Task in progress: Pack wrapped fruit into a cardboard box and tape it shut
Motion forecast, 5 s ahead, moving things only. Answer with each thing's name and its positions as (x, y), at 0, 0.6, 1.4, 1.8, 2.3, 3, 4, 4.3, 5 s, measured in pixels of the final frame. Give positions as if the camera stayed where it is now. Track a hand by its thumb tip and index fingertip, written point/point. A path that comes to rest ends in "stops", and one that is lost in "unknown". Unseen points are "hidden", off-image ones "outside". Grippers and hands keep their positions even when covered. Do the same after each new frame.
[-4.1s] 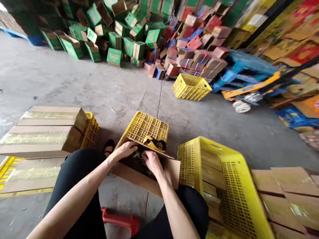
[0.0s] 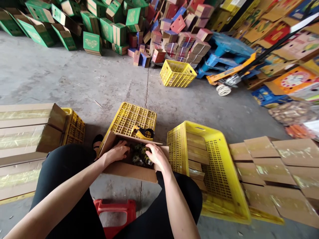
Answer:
wrapped green spotted fruit: (145, 152) (146, 154) hidden hidden (141, 153) (142, 147) (137, 160) (138, 159) (136, 152)
left hand: (124, 155)/(127, 152) (134, 156)/(130, 158) (129, 157)/(130, 152) (123, 148)/(125, 144) (127, 146)/(132, 146) (136, 160)/(140, 154) (125, 150)/(128, 148) (117, 154)/(126, 150) (119, 152)/(123, 151)
right hand: (148, 150)/(145, 146) (149, 147)/(146, 149) (142, 146)/(139, 145) (142, 146)/(141, 143) (147, 142)/(147, 143) (150, 148)/(146, 144) (146, 158)/(142, 160) (148, 160)/(143, 160) (136, 155)/(137, 152)

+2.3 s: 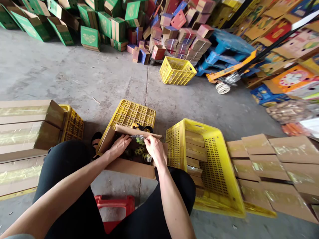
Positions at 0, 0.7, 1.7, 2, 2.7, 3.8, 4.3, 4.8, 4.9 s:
wrapped green spotted fruit: (140, 150) (141, 145) (136, 157) (138, 156) (135, 149) hidden hidden hidden hidden
left hand: (126, 143)/(132, 143) (135, 157)/(140, 152) (124, 147)/(128, 146) (117, 151)/(125, 147) (118, 150)/(122, 148) (122, 149)/(122, 144) (119, 145)/(121, 141) (123, 143)/(127, 136) (124, 143)/(127, 136)
right hand: (146, 139)/(146, 141) (149, 145)/(145, 141) (145, 155)/(141, 157) (147, 157)/(142, 158) (135, 152)/(136, 149) (131, 154)/(134, 143) (127, 149)/(125, 138) (132, 151)/(133, 148) (133, 155)/(134, 151)

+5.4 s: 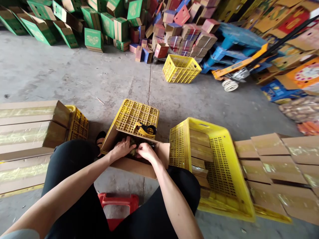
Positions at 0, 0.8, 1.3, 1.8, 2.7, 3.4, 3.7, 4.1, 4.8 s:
wrapped green spotted fruit: hidden hidden (146, 147) (135, 150) (133, 149) (144, 152) hidden hidden hidden
right hand: (137, 150)/(135, 151) (135, 147)/(137, 138) (146, 147)/(146, 143) (144, 158)/(140, 153) (150, 149)/(148, 143) (155, 150)/(155, 155) (157, 151)/(157, 155) (157, 152)/(156, 155) (144, 154)/(143, 154)

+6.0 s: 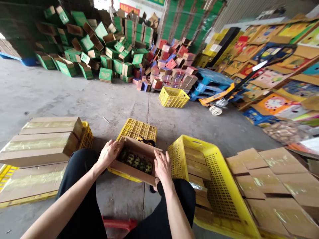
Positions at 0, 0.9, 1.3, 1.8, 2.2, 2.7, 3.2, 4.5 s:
left hand: (118, 148)/(121, 145) (116, 156)/(116, 152) (116, 155)/(114, 147) (117, 155)/(117, 151) (118, 155)/(118, 152) (119, 154)/(120, 152) stops
right hand: (157, 160)/(154, 150) (162, 164)/(164, 154) (166, 172)/(170, 163) (160, 167)/(159, 164) (160, 166)/(160, 163) (158, 154)/(157, 149) (154, 150)/(158, 147) (158, 172)/(160, 160)

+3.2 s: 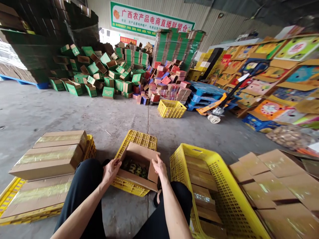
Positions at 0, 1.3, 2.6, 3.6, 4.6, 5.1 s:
left hand: (121, 161)/(121, 160) (121, 164)/(122, 160) (122, 168)/(127, 165) (122, 169)/(127, 168) (122, 166)/(123, 167) (120, 163)/(116, 171)
right hand: (154, 159)/(157, 155) (158, 180)/(159, 167) (152, 179)/(151, 172) (150, 180)/(146, 174) (161, 188)/(151, 180) (156, 192)/(151, 181)

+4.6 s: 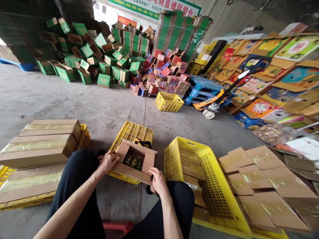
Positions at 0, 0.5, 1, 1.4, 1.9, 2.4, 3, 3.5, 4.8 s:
left hand: (119, 156)/(120, 157) (117, 154)/(113, 161) (117, 149)/(116, 159) (118, 158)/(116, 159) (116, 156)/(116, 156) (116, 155)/(116, 155) (116, 156)/(115, 155) (116, 156)/(114, 152) (115, 155)/(122, 140)
right hand: (156, 177)/(147, 170) (152, 180)/(147, 171) (150, 173)/(147, 174) (151, 169)/(149, 174) (151, 167)/(151, 168) (151, 168)/(152, 166) (151, 168)/(153, 165) (152, 167)/(151, 166) (153, 167)/(156, 152)

